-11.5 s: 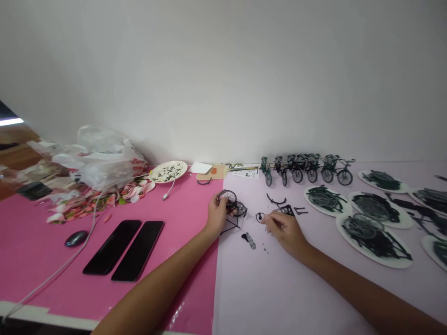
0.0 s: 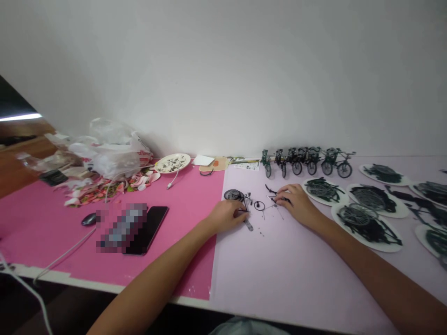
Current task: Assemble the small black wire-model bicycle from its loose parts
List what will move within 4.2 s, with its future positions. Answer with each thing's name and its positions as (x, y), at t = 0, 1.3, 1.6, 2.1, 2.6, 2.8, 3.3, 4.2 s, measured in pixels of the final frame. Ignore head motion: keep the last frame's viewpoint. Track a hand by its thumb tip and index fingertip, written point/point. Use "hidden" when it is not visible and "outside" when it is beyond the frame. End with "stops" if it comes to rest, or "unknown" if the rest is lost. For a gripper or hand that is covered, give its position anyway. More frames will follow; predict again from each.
partly assembled black model bicycle: (238, 200) (240, 199) (240, 198) (241, 198) (240, 197) (240, 195) (238, 192) (235, 187)
left hand: (247, 215)/(246, 214) (246, 214)/(245, 213) (246, 215)/(245, 213) (246, 215)/(245, 214) (245, 212)/(244, 210) (243, 210)/(242, 208) (242, 206)/(241, 205) (240, 201)/(239, 199)
right hand: (277, 199)/(274, 203) (282, 197)/(279, 199) (282, 198)/(279, 201) (283, 197)/(280, 198) (285, 189)/(283, 193) (288, 186)/(286, 187) (278, 196)/(277, 198) (277, 203)/(278, 202)

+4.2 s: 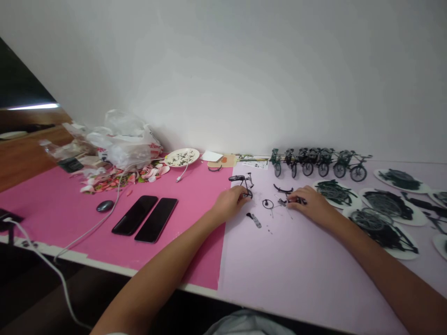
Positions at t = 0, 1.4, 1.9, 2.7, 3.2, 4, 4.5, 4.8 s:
partly assembled black model bicycle: (242, 184) (259, 201) (260, 192) (241, 187) (241, 183) (242, 183) (247, 189) (249, 190)
small black bicycle part: (249, 215) (249, 215) (249, 215) (249, 215) (249, 215) (257, 212) (257, 210) (261, 209)
left hand: (249, 198)/(247, 196) (261, 207)/(265, 206) (258, 194)/(254, 198) (252, 190)/(243, 190) (251, 196)/(245, 196) (251, 198)/(247, 197) (256, 204)/(254, 203) (255, 206)/(256, 205)
right hand: (285, 202)/(286, 201) (280, 201)/(270, 196) (291, 191)/(287, 179) (289, 193)/(283, 189) (263, 220)/(255, 212) (259, 218)/(254, 219) (263, 212)/(257, 213) (262, 211)/(262, 209)

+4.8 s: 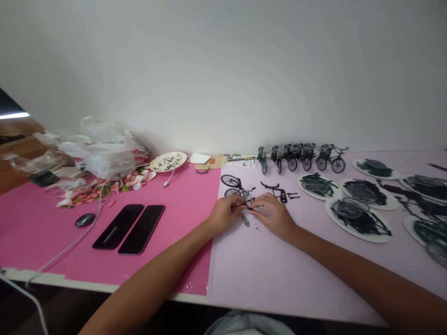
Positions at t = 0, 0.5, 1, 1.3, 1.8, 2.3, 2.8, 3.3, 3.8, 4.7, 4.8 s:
left hand: (244, 206)/(245, 205) (244, 207)/(247, 207) (242, 208)/(246, 207) (242, 208)/(247, 207) (243, 208)/(247, 208) (252, 214)/(249, 205) (245, 206)/(250, 205) (244, 205)/(248, 205) (244, 204)/(248, 204) (254, 215)/(250, 203) (253, 213)/(250, 204)

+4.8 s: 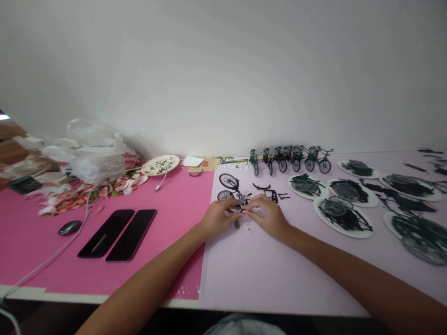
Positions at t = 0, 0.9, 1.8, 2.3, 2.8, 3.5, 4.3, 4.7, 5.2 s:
partly assembled black model bicycle: (233, 191) (234, 191) (233, 192) (234, 192) (223, 183) (224, 186) (234, 191) (240, 197) (237, 197)
left hand: (245, 215)/(242, 206) (241, 216)/(241, 207) (241, 213)/(241, 205) (240, 215)/(242, 206) (239, 200)/(236, 197) (237, 195)/(236, 196) (241, 203)/(243, 202) (232, 198)/(238, 201) (230, 196)/(236, 201)
right hand: (246, 210)/(247, 211) (246, 212)/(246, 214) (247, 211)/(247, 213) (247, 211)/(247, 213) (249, 208)/(251, 212) (248, 209)/(249, 211) (248, 209)/(249, 203) (250, 205)/(252, 204) (255, 197)/(255, 194)

